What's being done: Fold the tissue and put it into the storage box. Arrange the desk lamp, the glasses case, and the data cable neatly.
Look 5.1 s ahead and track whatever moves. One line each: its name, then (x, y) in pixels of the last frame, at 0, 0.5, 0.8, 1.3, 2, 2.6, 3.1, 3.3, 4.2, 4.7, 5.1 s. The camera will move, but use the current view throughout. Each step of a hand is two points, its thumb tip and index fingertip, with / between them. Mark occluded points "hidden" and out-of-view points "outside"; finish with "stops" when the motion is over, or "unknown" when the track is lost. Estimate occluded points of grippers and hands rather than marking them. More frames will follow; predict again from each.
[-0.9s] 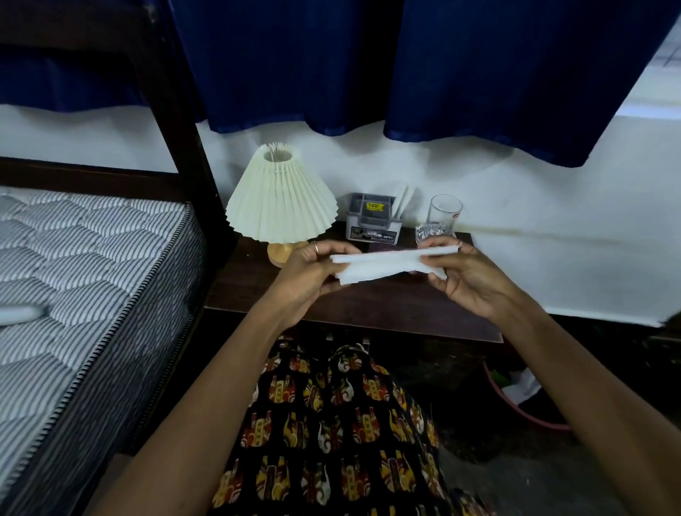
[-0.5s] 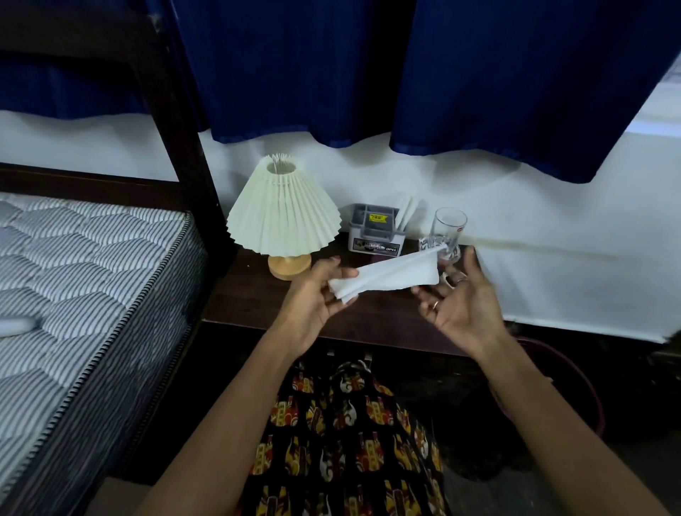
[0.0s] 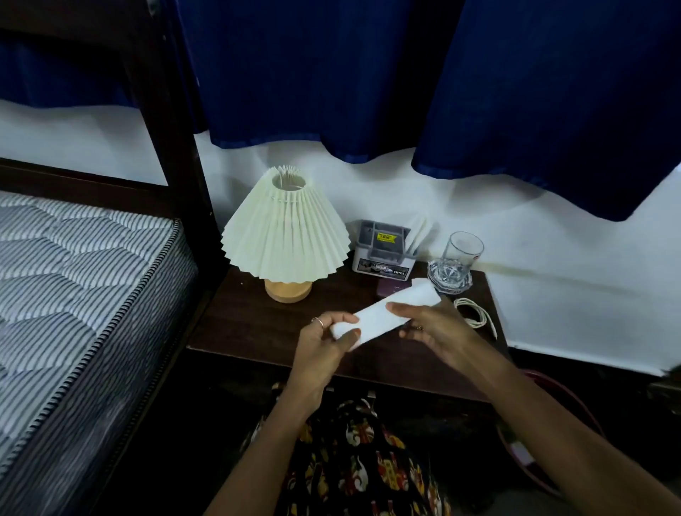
white folded tissue: (385, 315) (393, 209) (387, 213) (379, 216) (365, 227) (369, 222) stops
desk lamp with pleated cream shade: (285, 233) (285, 233) (285, 233) (285, 233) (285, 233) (285, 233) (285, 233) (285, 233) (285, 226) (284, 216) (286, 217)
purple glasses case: (392, 288) (392, 288) (392, 288) (392, 288) (392, 288) (408, 294) (389, 300) stops
left hand: (359, 336)/(361, 321) (328, 326)/(320, 311) (331, 325)/(324, 308) (333, 325)/(326, 309) (336, 326)/(330, 310) (346, 333)/(341, 316) (359, 334)/(356, 317) (353, 331)/(351, 314) (280, 295)/(269, 301) (280, 287)/(267, 293) (298, 299)/(274, 276)
right hand: (388, 309)/(396, 297) (398, 205)/(401, 204) (392, 210)/(397, 202) (382, 211)/(388, 202) (369, 224)/(370, 201) (423, 308)/(430, 284) (400, 316)/(402, 286) (396, 314)/(402, 285) (301, 293)/(304, 300) (301, 285)/(302, 283) (339, 305)/(340, 279)

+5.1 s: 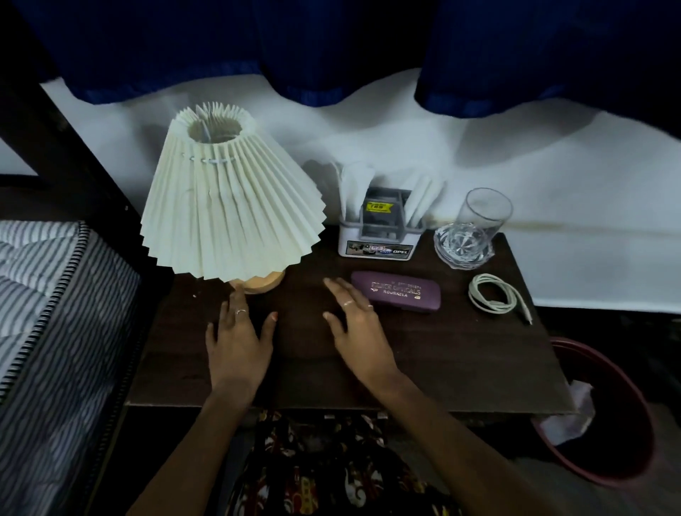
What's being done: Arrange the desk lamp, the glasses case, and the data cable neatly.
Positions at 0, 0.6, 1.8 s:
purple glasses case: (396, 290) (395, 291) (374, 289)
coiled white data cable: (495, 295) (495, 295) (455, 293)
left hand: (272, 310)/(235, 283) (381, 317)/(338, 283) (371, 312)/(334, 272)
right hand: (328, 313)/(325, 277) (416, 323)/(437, 291) (447, 310)/(448, 283)

